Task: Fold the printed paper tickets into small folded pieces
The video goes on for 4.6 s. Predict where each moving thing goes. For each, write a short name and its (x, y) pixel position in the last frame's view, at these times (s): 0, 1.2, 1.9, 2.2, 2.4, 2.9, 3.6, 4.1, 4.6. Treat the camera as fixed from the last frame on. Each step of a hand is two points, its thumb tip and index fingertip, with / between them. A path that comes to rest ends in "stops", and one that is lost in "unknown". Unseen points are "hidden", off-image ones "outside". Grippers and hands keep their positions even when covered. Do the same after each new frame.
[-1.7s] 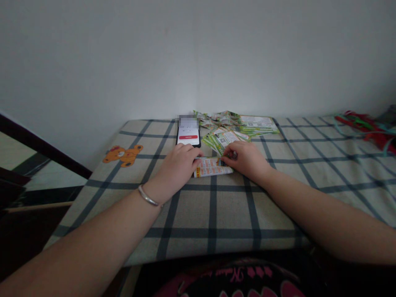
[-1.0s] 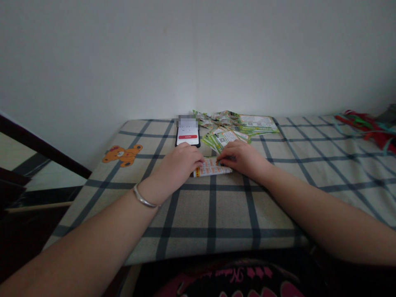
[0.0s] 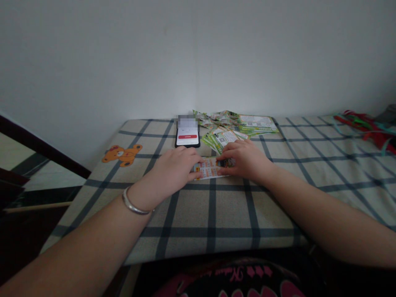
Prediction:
left hand: (201, 174)/(203, 163) (200, 175)/(207, 178) (201, 178)/(205, 180) (196, 178)/(207, 180) (194, 178)/(209, 180) (193, 175)/(207, 181) (190, 176)/(204, 183) (185, 174)/(195, 184) (186, 176)/(194, 184)
right hand: (218, 172)/(218, 161) (217, 176)/(211, 181) (215, 178)/(211, 180) (218, 177)/(213, 181) (221, 177)/(215, 182) (228, 177)/(223, 182) (236, 179)/(228, 183) (239, 179)/(231, 182) (242, 178)/(235, 182)

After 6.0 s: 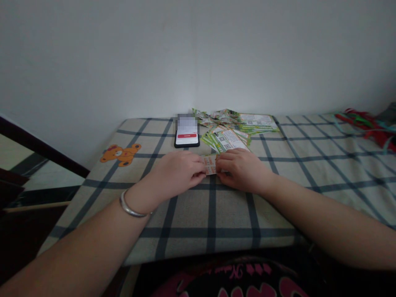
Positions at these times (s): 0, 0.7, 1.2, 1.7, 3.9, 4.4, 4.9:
left hand: (204, 174)/(202, 174) (209, 168)/(207, 172) (203, 163)/(203, 167) (200, 160)/(200, 163) (199, 172)/(205, 160) (198, 174)/(204, 158) (200, 170)/(202, 157)
right hand: (219, 173)/(220, 173) (218, 169)/(216, 169) (228, 162)/(226, 163) (234, 157)/(232, 157) unknown

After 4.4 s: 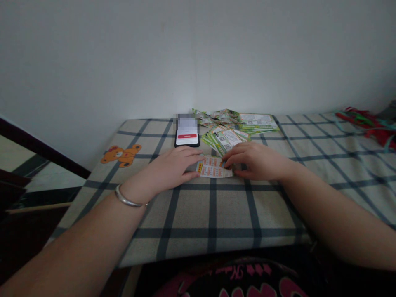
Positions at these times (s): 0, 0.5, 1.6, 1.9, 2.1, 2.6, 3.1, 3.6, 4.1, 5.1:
left hand: (198, 174)/(204, 158) (200, 170)/(202, 157) (203, 167)/(202, 166) (204, 167)/(204, 165) (204, 167)/(204, 165) (205, 167)/(207, 166) (207, 168)/(209, 167) (209, 168)/(207, 169) (204, 166)/(203, 167) (205, 159)/(206, 156)
right hand: (236, 171)/(226, 171) (234, 177)/(228, 181) (236, 179)/(221, 180) (230, 176)/(221, 178) (227, 173)/(220, 173) (222, 164)/(216, 163) (219, 165)/(215, 163) (218, 165)/(216, 162) (222, 160)/(221, 160) (220, 158)/(228, 157)

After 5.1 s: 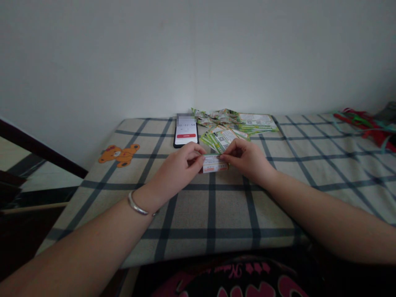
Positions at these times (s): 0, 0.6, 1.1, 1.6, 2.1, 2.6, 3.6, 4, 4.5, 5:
printed paper ticket: (214, 163) (212, 164) (211, 163) (210, 163) (210, 164) (212, 164) (217, 154) (217, 156) (216, 160) (214, 166)
right hand: (219, 158)/(227, 157) (219, 160)/(222, 159) (218, 160)/(222, 158) (217, 162)/(214, 158) (216, 163)/(222, 163) (214, 161)/(219, 160) (224, 152)/(222, 151) (223, 153)/(221, 152) (220, 157)/(219, 157) (218, 161)/(219, 161)

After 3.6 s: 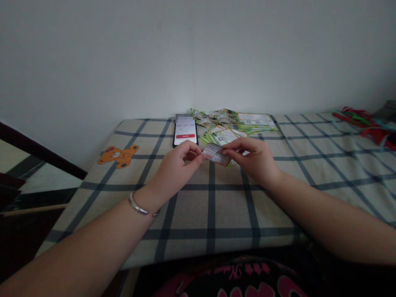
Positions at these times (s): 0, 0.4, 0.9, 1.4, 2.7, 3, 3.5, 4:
printed paper ticket: (216, 154) (216, 156) (215, 160) (213, 166) (214, 164) (213, 163) (211, 166) (210, 166)
left hand: (205, 156)/(202, 157) (205, 157)/(201, 159) (207, 160)/(204, 157) (206, 159)/(209, 160) (206, 160)/(211, 158) (205, 159)/(206, 153) (201, 162)/(203, 158) (200, 162)/(202, 161)
right hand: (223, 152)/(221, 151) (223, 153)/(220, 152) (219, 157)/(219, 157) (217, 161)/(219, 161) (217, 160)/(215, 158) (216, 159)/(219, 156) (220, 161)/(217, 162) (217, 162)/(216, 162)

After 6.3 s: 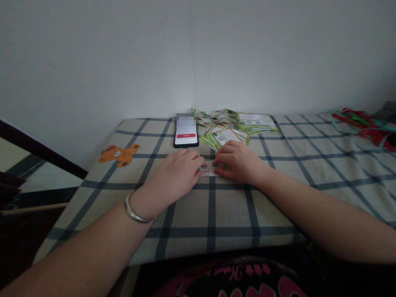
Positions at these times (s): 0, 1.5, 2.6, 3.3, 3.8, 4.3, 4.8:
left hand: (201, 171)/(201, 167) (201, 174)/(203, 179) (193, 176)/(206, 180) (191, 174)/(200, 182) (189, 172)/(198, 181) (204, 174)/(204, 162) (205, 175)/(201, 162)
right hand: (215, 170)/(215, 166) (214, 176)/(212, 180) (225, 176)/(226, 181) (228, 176)/(226, 181) (232, 171)/(225, 180) (229, 170)/(222, 176) (219, 175)/(215, 159)

